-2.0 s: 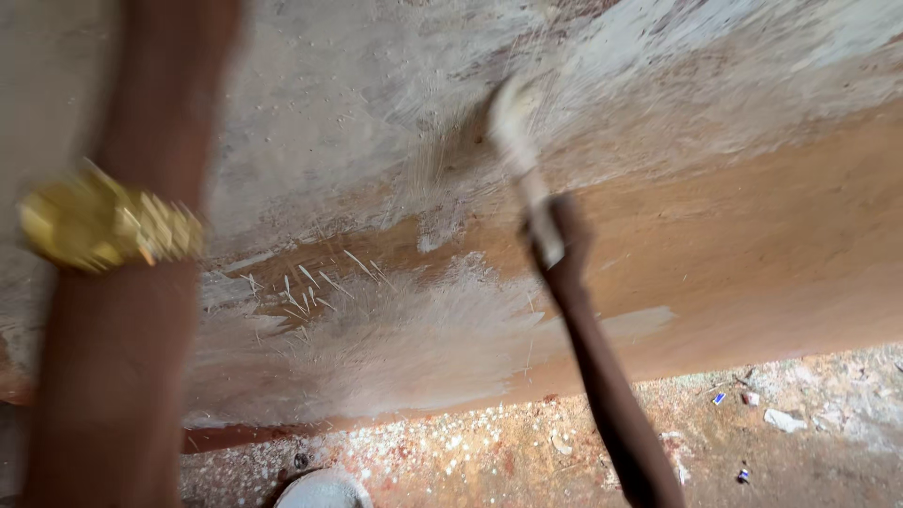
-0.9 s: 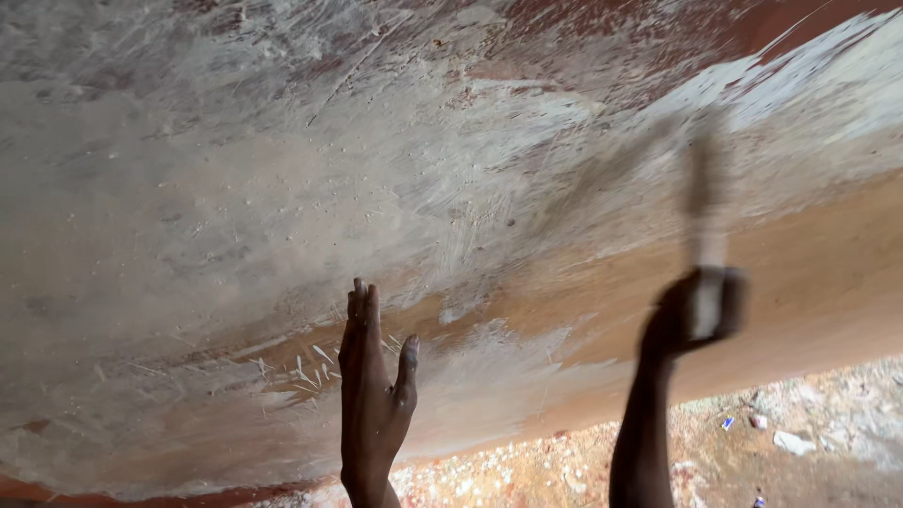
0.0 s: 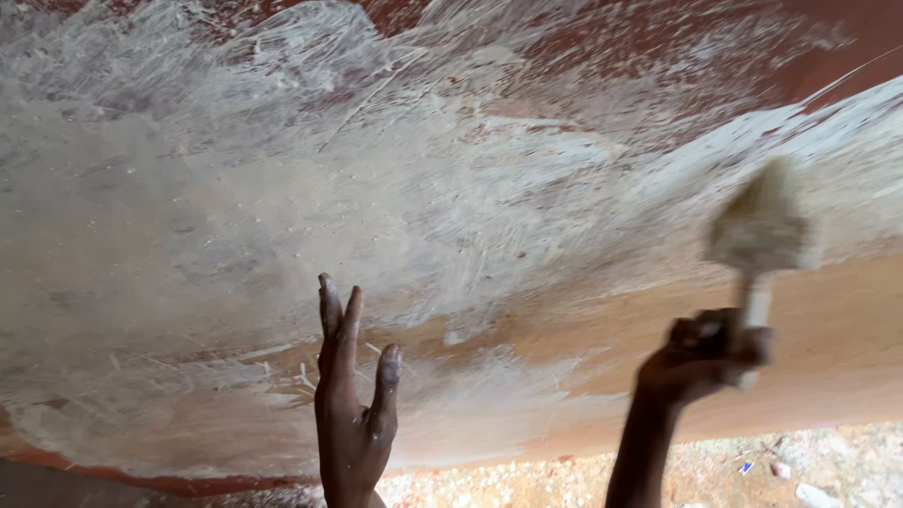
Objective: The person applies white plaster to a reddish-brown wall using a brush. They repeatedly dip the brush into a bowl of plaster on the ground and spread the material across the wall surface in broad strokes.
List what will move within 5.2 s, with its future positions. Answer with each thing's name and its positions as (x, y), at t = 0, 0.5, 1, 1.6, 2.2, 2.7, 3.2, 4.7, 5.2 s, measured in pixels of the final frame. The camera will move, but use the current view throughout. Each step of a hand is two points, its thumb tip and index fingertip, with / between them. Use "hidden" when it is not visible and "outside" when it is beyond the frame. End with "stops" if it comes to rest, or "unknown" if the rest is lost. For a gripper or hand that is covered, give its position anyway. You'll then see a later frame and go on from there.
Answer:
plaster-covered paint brush: (758, 264) (562, 264) (590, 245) (699, 237) (721, 261) (516, 298) (597, 232) (551, 312) (778, 302)
left hand: (391, 343)/(350, 287) (413, 363)/(367, 303) (427, 366)/(387, 307) (453, 363)/(418, 303) (475, 352)/(444, 295) (479, 355)/(443, 295) (472, 365)/(436, 305) (469, 372)/(462, 317) (422, 362)/(406, 314)
right hand: (750, 354)/(714, 333) (627, 302)/(585, 309) (628, 299)/(589, 300) (725, 307)/(680, 298) (747, 330)/(695, 317) (589, 317)/(562, 325) (637, 295)/(600, 294) (563, 358)/(561, 356) (744, 355)/(734, 353)

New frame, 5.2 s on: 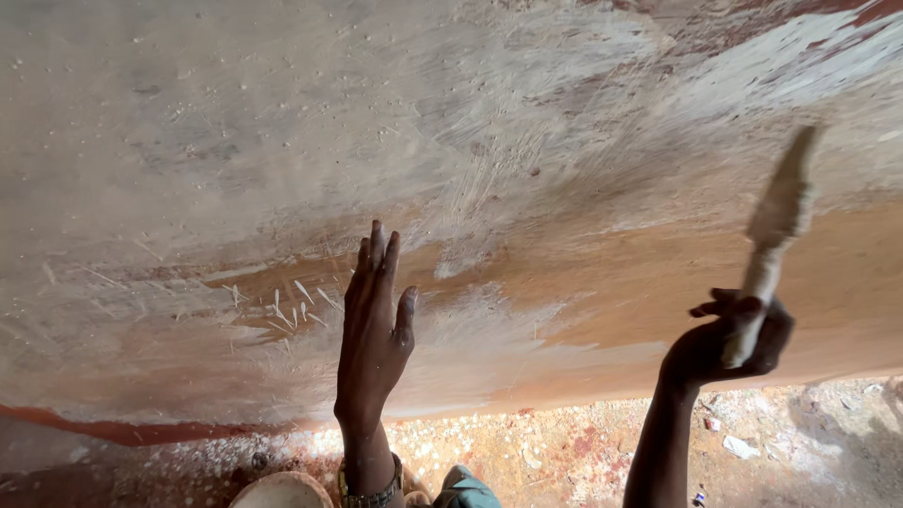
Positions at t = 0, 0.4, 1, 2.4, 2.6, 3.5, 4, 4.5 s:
plaster-covered paint brush: (770, 243) (445, 312) (616, 263) (447, 319) (441, 325) (593, 293) (480, 292) (571, 238)
left hand: (413, 287)/(399, 233) (382, 292)/(375, 244) (396, 313)/(388, 263) (429, 303)/(419, 259) (425, 299)/(415, 257) (416, 293)/(411, 254) (396, 293)/(388, 248) (359, 298)/(356, 253)
right hand: (731, 294)/(720, 293) (462, 343)/(471, 333) (605, 311)/(620, 310) (451, 360)/(467, 351) (452, 367)/(465, 356) (598, 329)/(596, 328) (506, 328)/(509, 324) (570, 291)/(571, 285)

